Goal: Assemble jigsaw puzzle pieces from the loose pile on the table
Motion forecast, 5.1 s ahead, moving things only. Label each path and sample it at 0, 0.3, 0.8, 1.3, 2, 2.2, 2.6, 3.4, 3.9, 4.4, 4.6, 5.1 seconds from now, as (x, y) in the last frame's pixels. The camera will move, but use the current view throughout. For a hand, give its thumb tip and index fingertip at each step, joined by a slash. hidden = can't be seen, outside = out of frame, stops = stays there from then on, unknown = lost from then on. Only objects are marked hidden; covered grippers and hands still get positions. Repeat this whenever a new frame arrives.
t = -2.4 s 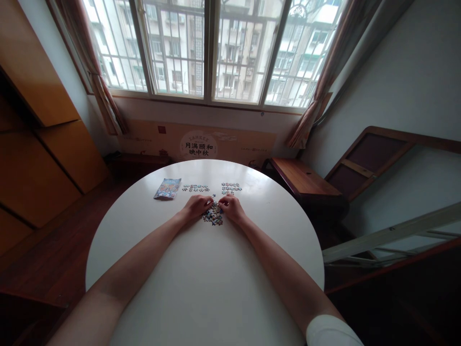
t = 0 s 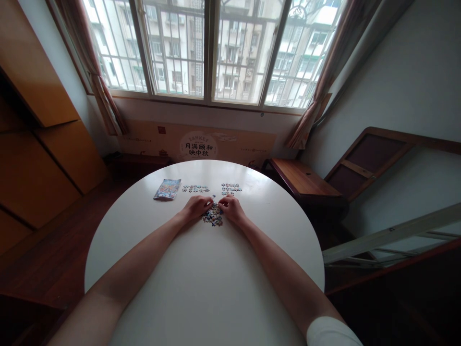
small jigsaw puzzle piece: (216, 203) (216, 203) (217, 202) (217, 202) (217, 202) (217, 202) (217, 202) (217, 202) (217, 202) (221, 199) (231, 194) (239, 196)
right hand: (220, 204)/(218, 205) (220, 204)/(219, 205) (221, 204)/(219, 204) (221, 204)/(219, 204) (220, 204)/(218, 204) (220, 203)/(219, 204) (221, 202)/(219, 203) (221, 203)/(219, 204) (221, 203)/(219, 204) (222, 200)/(220, 201) (232, 194)/(231, 195) (239, 197)/(239, 199)

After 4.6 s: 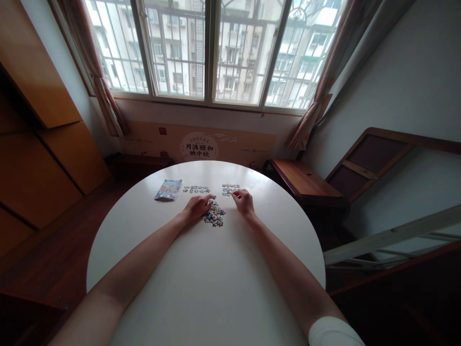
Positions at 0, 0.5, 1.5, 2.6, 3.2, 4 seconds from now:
left hand: (212, 203)/(214, 199) (212, 203)/(213, 202) (213, 202)/(210, 206) (209, 197)/(204, 206) stops
right hand: (233, 194)/(232, 196) (240, 198)/(240, 199) (239, 198)/(241, 199) (238, 198)/(236, 197) stops

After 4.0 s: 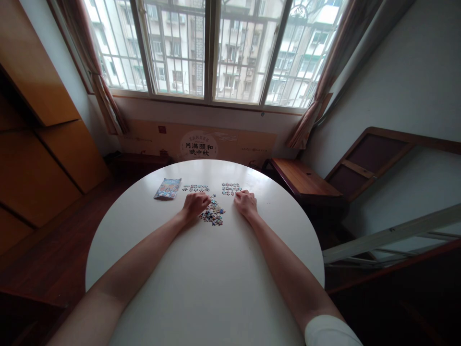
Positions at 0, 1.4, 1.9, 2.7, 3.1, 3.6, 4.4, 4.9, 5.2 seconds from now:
small blue jigsaw puzzle piece: hidden hidden hidden (220, 212) (220, 203) (217, 198) stops
left hand: (209, 198)/(205, 206) (202, 196)/(206, 191) (202, 195)/(205, 194) (204, 196)/(205, 198) (205, 196)/(207, 196) (214, 201)/(215, 198) stops
right hand: (236, 197)/(235, 195) (235, 194)/(232, 187) (230, 195)/(227, 194) (220, 213)/(223, 212) (221, 204)/(223, 204) (220, 199)/(219, 198) stops

